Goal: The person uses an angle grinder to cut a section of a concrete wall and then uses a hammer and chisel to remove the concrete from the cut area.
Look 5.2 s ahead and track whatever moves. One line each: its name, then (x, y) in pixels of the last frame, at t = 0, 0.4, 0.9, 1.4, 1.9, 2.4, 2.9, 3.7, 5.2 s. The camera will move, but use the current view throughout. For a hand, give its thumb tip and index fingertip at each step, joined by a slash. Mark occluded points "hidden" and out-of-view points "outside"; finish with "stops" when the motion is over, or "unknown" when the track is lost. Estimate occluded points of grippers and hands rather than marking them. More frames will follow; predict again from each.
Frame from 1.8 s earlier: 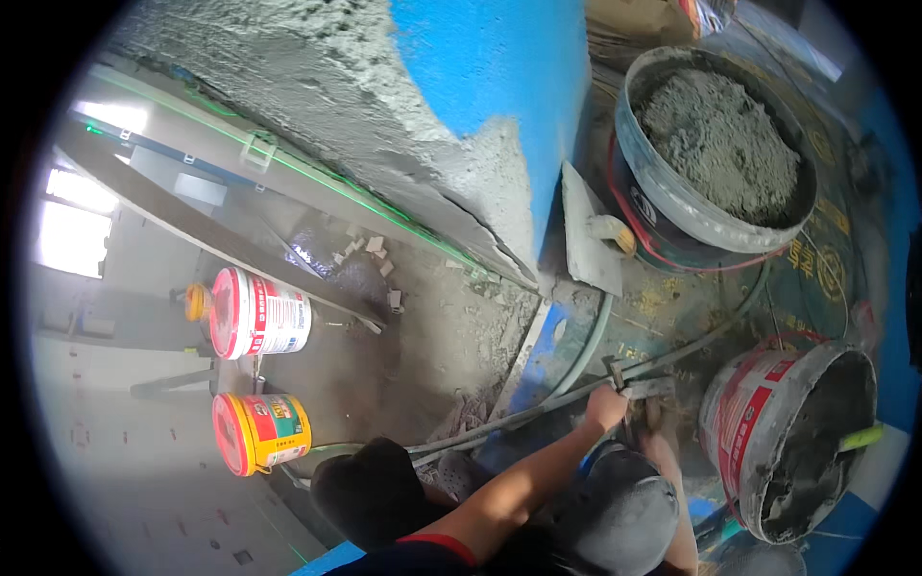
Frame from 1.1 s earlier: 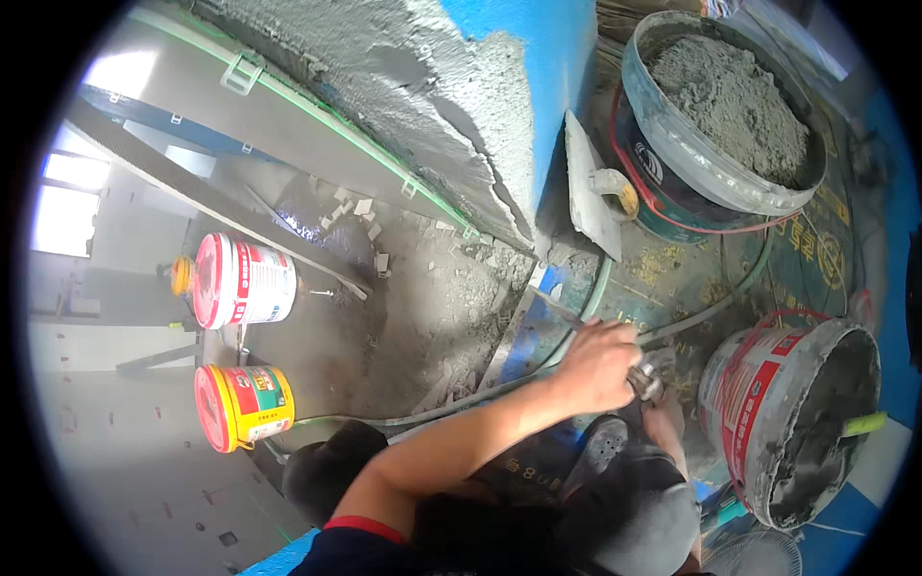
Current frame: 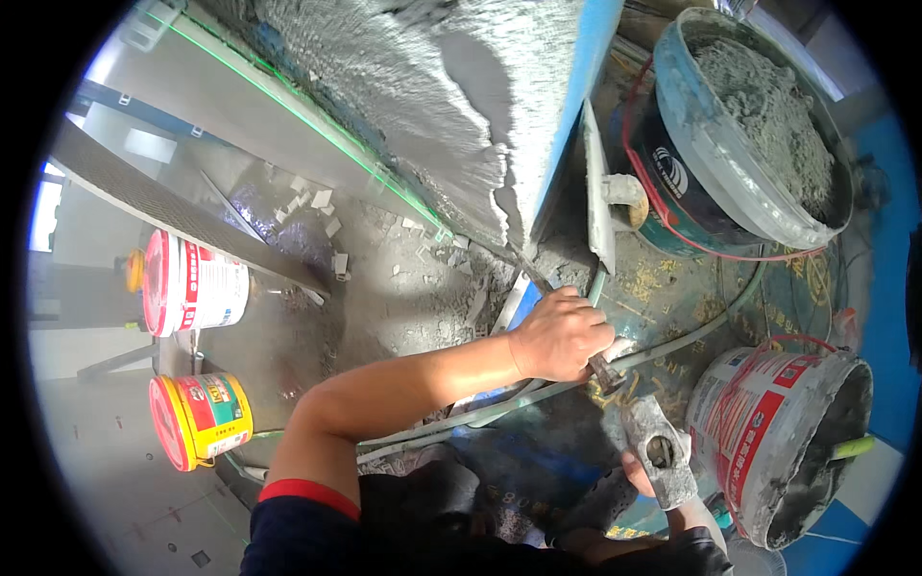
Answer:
steel chisel: (565, 315) (557, 314) (541, 329) (573, 317) (554, 316) (533, 314) (524, 330) (547, 347) (551, 344)
club hammer with wooden handle: (658, 452) (641, 436) (567, 412) (619, 415) (610, 425) (623, 512) (567, 465) (577, 465) (580, 443)
left hand: (598, 350)/(589, 341) (601, 337)/(579, 334) (569, 336)/(555, 332) (556, 279)/(573, 288) (547, 276)/(559, 297) (535, 288)/(538, 306) (529, 294)/(535, 322) (546, 294)/(555, 324) (546, 283)/(551, 310)
right hand: (628, 461)/(645, 446) (621, 450)/(626, 434) (581, 429)/(598, 410) (598, 427)/(614, 413) (605, 441)/(625, 435) (599, 468)/(619, 464) (575, 472)/(586, 454) (586, 465)/(601, 450) (590, 449)/(611, 440)

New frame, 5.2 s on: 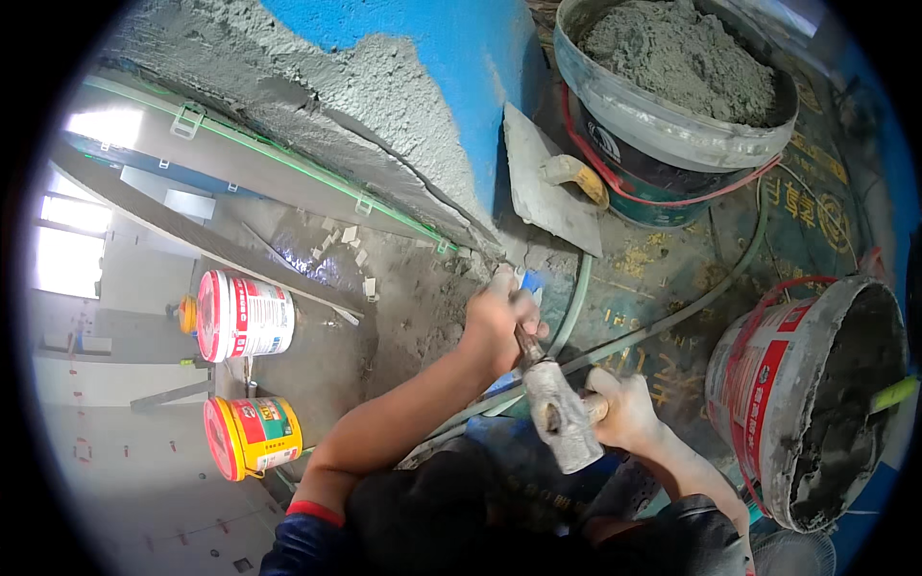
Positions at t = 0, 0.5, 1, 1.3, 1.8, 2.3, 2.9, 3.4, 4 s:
steel chisel: (519, 320) (518, 318) (500, 325) (484, 315) (509, 313) (527, 309) (459, 292) (502, 311) (512, 318)
club hammer with wooden handle: (565, 416) (574, 428) (572, 515) (543, 449) (600, 509) (610, 463) (620, 498) (609, 450) (587, 429)
left hand: (506, 267)/(513, 289) (507, 266)/(512, 288) (504, 270)/(506, 292) (491, 288)/(503, 313) (507, 274)/(526, 305) (514, 258)/(529, 284) (450, 250)/(466, 262) (504, 282)/(523, 296) (501, 275)/(523, 297)
right hand: (577, 423)/(596, 411) (582, 416)/(599, 405) (579, 443)/(595, 435) (573, 443)/(582, 424) (588, 443)/(603, 438) (600, 433)/(616, 431) (589, 438)/(612, 436) (593, 433)/(604, 430) (582, 428)/(601, 418)

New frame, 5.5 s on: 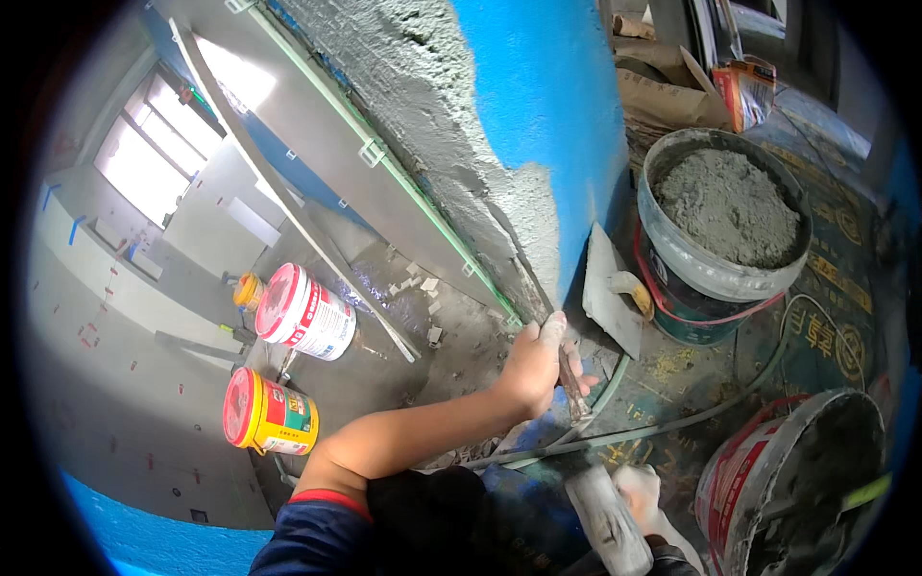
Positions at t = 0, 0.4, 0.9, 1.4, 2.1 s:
steel chisel: (553, 338) (563, 342) (548, 336) (543, 339) (558, 317)
club hammer with wooden handle: (608, 521) (616, 491) (618, 534) (608, 519) (632, 468)
left hand: (560, 312)/(569, 338) (562, 311)/(570, 334) (551, 308)/(561, 332) (553, 317)/(561, 345) (560, 288)/(573, 310)
right hand: (589, 487)/(607, 485) (601, 467)/(608, 472) (593, 478)/(612, 481) (591, 483)/(592, 484) (599, 459)/(618, 461)

